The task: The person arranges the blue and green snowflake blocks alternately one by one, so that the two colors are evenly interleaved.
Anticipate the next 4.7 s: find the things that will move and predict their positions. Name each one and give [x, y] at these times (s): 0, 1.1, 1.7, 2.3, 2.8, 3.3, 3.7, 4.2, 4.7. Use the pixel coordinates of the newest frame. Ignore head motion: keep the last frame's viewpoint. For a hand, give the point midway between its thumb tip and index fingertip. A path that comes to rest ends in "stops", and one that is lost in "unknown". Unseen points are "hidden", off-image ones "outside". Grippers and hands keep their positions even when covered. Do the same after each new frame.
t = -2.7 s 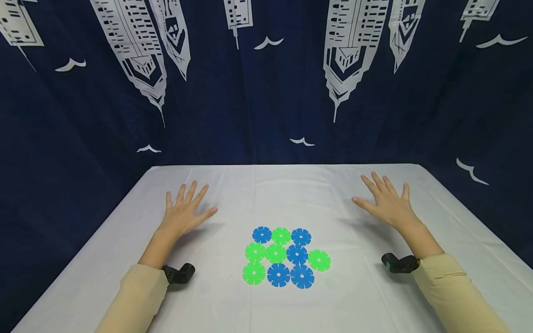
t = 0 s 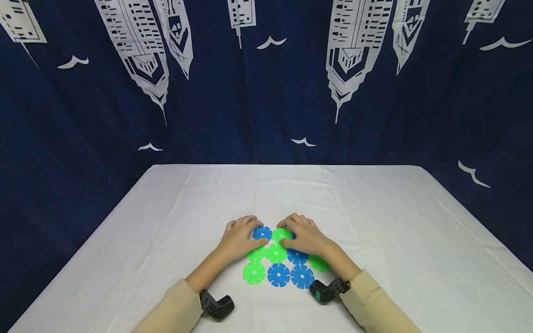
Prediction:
blue snowflake block: [262, 234] [262, 231] [259, 229] [231, 218] [211, 216] [210, 218] [210, 218] [213, 220] [214, 220]
green snowflake block: [281, 236] [284, 235] [283, 230] [284, 229] [285, 231] [284, 231] [284, 232] [283, 228] [277, 221]
left hand: [271, 232] [271, 231] [267, 225] [238, 213] [217, 212] [216, 214] [220, 215] [222, 219] [223, 219]
right hand: [284, 234] [286, 235] [286, 229] [287, 224] [287, 225] [287, 225] [287, 225] [286, 222] [280, 218]

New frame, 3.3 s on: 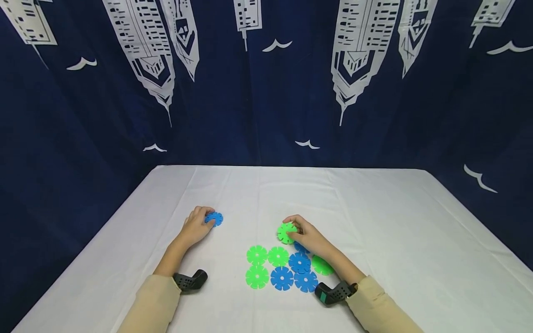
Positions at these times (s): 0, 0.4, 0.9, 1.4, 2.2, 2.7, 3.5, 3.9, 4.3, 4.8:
green snowflake block: [287, 233] [287, 234] [286, 230] [281, 223] [245, 217] [239, 222] stops
right hand: [291, 227] [291, 227] [290, 224] [284, 221] [250, 217] [243, 221] [244, 224] [243, 224] [243, 225] [254, 219]

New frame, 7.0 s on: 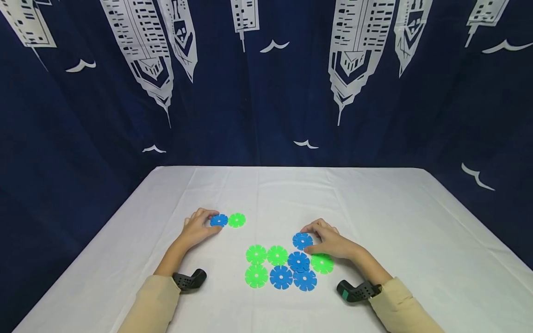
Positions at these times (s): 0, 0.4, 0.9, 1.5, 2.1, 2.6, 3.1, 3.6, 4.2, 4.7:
blue snowflake block: [302, 240] [303, 239] [304, 237] [306, 236] [307, 234] [311, 222] [301, 218] [274, 209] [258, 218] [254, 220]
right hand: [308, 241] [308, 239] [310, 235] [310, 231] [313, 228] [316, 216] [306, 211] [280, 206] [263, 216] [258, 223]

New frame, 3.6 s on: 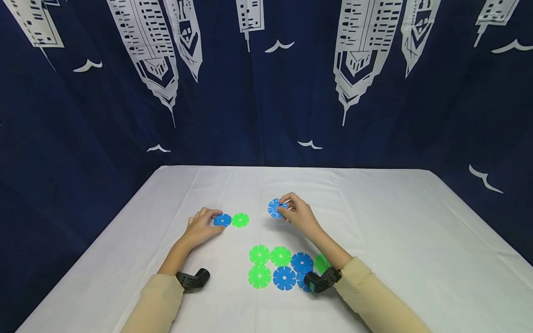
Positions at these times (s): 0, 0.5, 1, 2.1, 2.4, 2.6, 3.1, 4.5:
blue snowflake block: [278, 209] [262, 219] stops
right hand: [284, 207] [267, 217] [262, 223] [261, 223] [260, 222] [262, 221] [268, 242] [265, 255]

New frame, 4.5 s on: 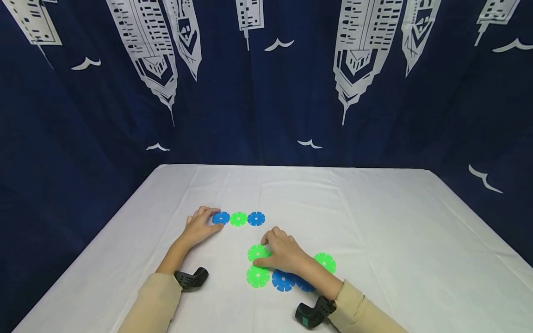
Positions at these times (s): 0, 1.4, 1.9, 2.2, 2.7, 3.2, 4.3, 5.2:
green snowflake block: [259, 254] [258, 255] [258, 254] [258, 254] [259, 254] [260, 254] [258, 250] [272, 220]
right hand: [264, 255] [262, 254] [263, 254] [263, 254] [264, 254] [265, 254] [262, 248] [279, 215]

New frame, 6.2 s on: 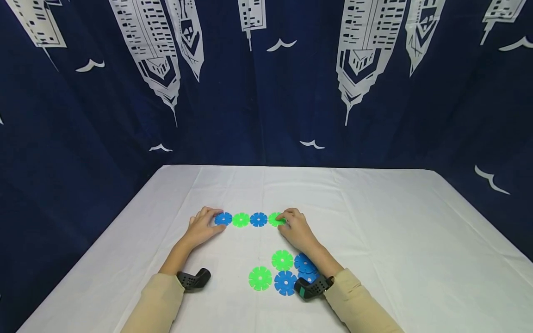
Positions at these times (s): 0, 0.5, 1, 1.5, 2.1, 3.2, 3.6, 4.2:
right hand: [283, 222] [282, 222] [282, 223] [281, 222] [283, 230] [308, 259] [307, 256] [307, 252]

